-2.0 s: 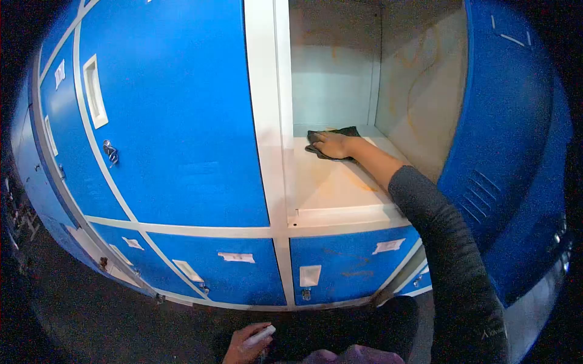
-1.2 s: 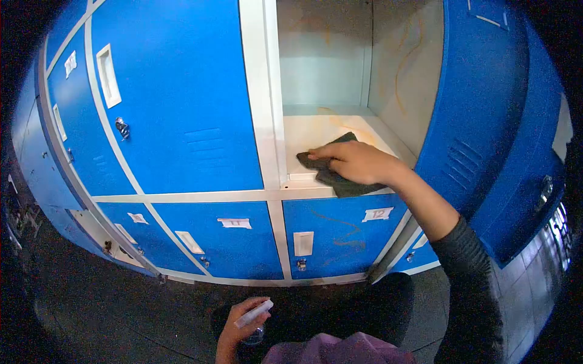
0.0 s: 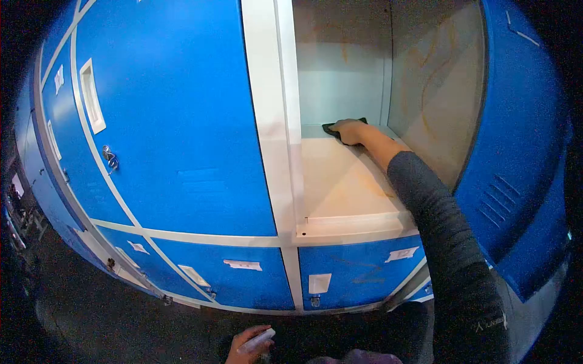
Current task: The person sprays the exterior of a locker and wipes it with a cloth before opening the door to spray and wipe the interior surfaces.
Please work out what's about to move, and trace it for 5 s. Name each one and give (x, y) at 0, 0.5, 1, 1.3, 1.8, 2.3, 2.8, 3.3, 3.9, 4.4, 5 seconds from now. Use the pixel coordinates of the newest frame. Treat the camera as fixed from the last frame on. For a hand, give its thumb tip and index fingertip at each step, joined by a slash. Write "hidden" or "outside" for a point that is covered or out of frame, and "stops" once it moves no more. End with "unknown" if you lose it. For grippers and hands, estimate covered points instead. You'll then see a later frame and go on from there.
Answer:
dark green cleaning cloth: (343, 130) (348, 172) (367, 197) (342, 160) (339, 128) (337, 141) (376, 200) (337, 157) (348, 129) (370, 145) (469, 239)
clear spray bottle with white trigger: (260, 349) (259, 360) (260, 362) (263, 362) (259, 344) (260, 353) outside (261, 358) (255, 343) (260, 353) (312, 326)
left hand: (268, 335)/(269, 327) (275, 351)/(272, 337) (272, 352)/(270, 336) (276, 351)/(274, 336) (267, 333)/(269, 323) (274, 340)/(272, 331) (276, 354)/(273, 340) (275, 349)/(273, 335) (265, 338)/(264, 325) (266, 347)/(262, 323) (353, 275)/(334, 220)
right hand: (342, 137)/(330, 130) (363, 182)/(331, 179) (377, 209)/(341, 204) (336, 173)/(322, 159) (333, 133)/(334, 123) (330, 152)/(319, 142) (372, 219)/(341, 210) (331, 162)/(310, 151) (349, 132)/(334, 125) (371, 149)/(350, 141) (488, 212)/(478, 178)

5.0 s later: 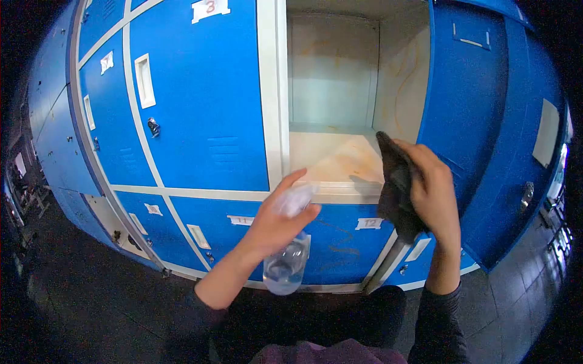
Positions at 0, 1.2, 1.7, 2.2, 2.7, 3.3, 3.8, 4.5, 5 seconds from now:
dark green cleaning cloth: (399, 187) (394, 149) (328, 164) (328, 128) (339, 131) (355, 153) (352, 158) (341, 127) (342, 131)
clear spray bottle with white trigger: (287, 250) (289, 260) (236, 299) (232, 291) (234, 292) (234, 303) (234, 305) (232, 286) (226, 289)
left hand: (316, 209)/(306, 174) (317, 239)/(313, 198) (244, 290)/(238, 266) (237, 279)/(232, 268) (241, 279)/(231, 266) (243, 293)/(232, 272) (243, 294)/(232, 274) (238, 277)/(230, 264) (230, 278)/(221, 265)
right hand: (415, 169)/(398, 142) (406, 141)/(396, 109) (320, 163)/(324, 160) (328, 129)/(318, 127) (343, 128)/(328, 128) (353, 150)/(343, 146) (353, 156)/(347, 152) (338, 128)/(339, 126) (336, 125)/(337, 123)

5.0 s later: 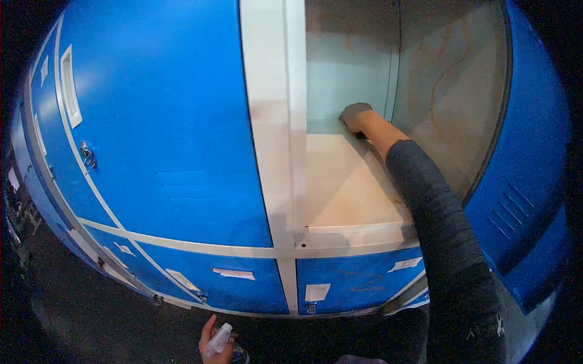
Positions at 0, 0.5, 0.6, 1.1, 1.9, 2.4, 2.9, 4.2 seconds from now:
dark green cleaning cloth: (357, 130) (357, 128) (363, 129) (368, 131) (367, 137) (408, 199) (391, 344) (467, 204)
clear spray bottle with white trigger: (226, 346) (227, 345) (228, 345) (232, 342) (233, 357) outside outside outside
left hand: (229, 335)/(216, 316) (230, 335)/(216, 316) (232, 333)/(217, 314) (239, 331)/(224, 312) (240, 345)/(224, 326) (250, 361)/(237, 336) (307, 345)/(295, 297) (270, 353)/(256, 322)
right hand: (350, 123)/(349, 120) (353, 123)/(353, 120) (356, 125)/(355, 124) (357, 127)/(356, 127) (368, 143)/(346, 134) (415, 214)/(385, 201) (398, 337)/(389, 322) (460, 224)/(471, 161)

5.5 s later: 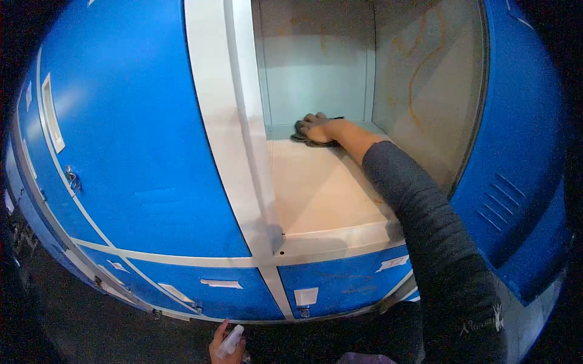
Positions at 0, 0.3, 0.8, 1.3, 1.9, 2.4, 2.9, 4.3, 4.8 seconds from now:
dark green cleaning cloth: (314, 134) (352, 134) (372, 153) (402, 212) (391, 156) (391, 179) (390, 171) (374, 218) (332, 176)
clear spray bottle with white trigger: (233, 346) (234, 351) (237, 363) outside outside outside stops
left hand: (243, 337)/(231, 323) (239, 338)/(226, 322) (243, 351)/(228, 332) (247, 362)/(230, 344) (247, 362)/(231, 343) (246, 363)/(230, 345) outside/(227, 346) outside/(218, 346) outside/(220, 347)
right hand: (304, 139)/(298, 132) (343, 132)/(343, 127) (353, 148)/(355, 145) (389, 210)/(379, 182) (365, 155)/(363, 147) (353, 184)/(354, 167) (360, 162)/(360, 151) (324, 228)/(313, 199) (271, 177)/(271, 159)

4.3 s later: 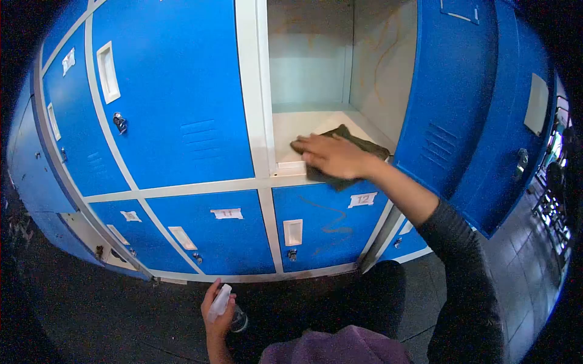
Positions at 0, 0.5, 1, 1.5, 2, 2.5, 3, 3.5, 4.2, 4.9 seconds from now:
dark green cleaning cloth: (339, 155) (312, 135) (335, 156) (347, 278) (344, 278) (354, 112) (317, 158) (289, 119) (314, 109) (303, 124)
clear spray bottle with white trigger: (230, 311) (231, 312) (250, 310) (284, 234) (284, 230) (237, 306) (226, 311) (226, 296) (226, 293) (230, 306)
left hand: (232, 297)/(218, 279) (233, 298)/(219, 281) (255, 287)/(233, 255) (309, 185)/(294, 148) (306, 181)/(292, 149) (248, 287)/(232, 259) (232, 295)/(216, 274) (232, 283)/(221, 268) (232, 278)/(219, 265) (236, 293)/(222, 275)
right hand: (304, 157)/(297, 144) (268, 133)/(268, 123) (304, 168)/(301, 147) (355, 269)/(351, 277) (354, 261)/(343, 265) (350, 129)/(345, 99) (295, 148)/(312, 133) (267, 116)/(270, 110) (301, 107)/(303, 103) (274, 125)/(278, 117)

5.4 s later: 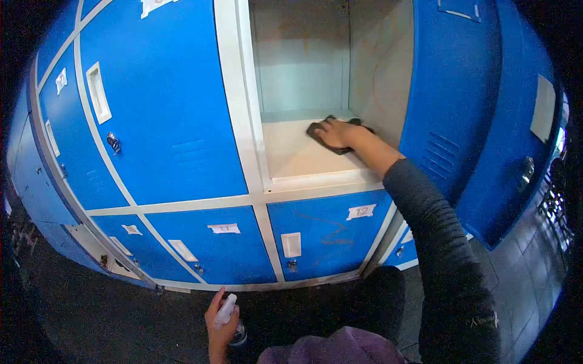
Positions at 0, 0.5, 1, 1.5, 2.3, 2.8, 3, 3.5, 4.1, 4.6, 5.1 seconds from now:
dark green cleaning cloth: (335, 135) (303, 155) (331, 159) (359, 156) (391, 271) (401, 270) (401, 267) (347, 279) (383, 45) (393, 51) (389, 36)
clear spray bottle with white trigger: (231, 321) (233, 325) (230, 329) (244, 321) (340, 173) (348, 136) (341, 132) (319, 141) (272, 241) (294, 213) (287, 215)
left hand: (237, 308)/(224, 289) (239, 310)/(225, 291) (236, 316)/(222, 298) (252, 303)/(239, 279) (344, 105)/(323, 83) (358, 68)/(322, 49) (352, 67)/(313, 49) (340, 77)/(318, 52) (294, 230)/(309, 180) (323, 185)/(332, 147) (317, 182)/(326, 146)
right hand: (316, 130)/(319, 124) (276, 158)/(280, 145) (308, 158)/(310, 143) (351, 153)/(358, 156) (402, 251)/(394, 254) (412, 251)/(398, 254) (407, 248)/(393, 255) (361, 256)/(347, 260) (350, 84)/(335, 47) (377, 78)/(379, 59) (366, 44)/(368, 28)

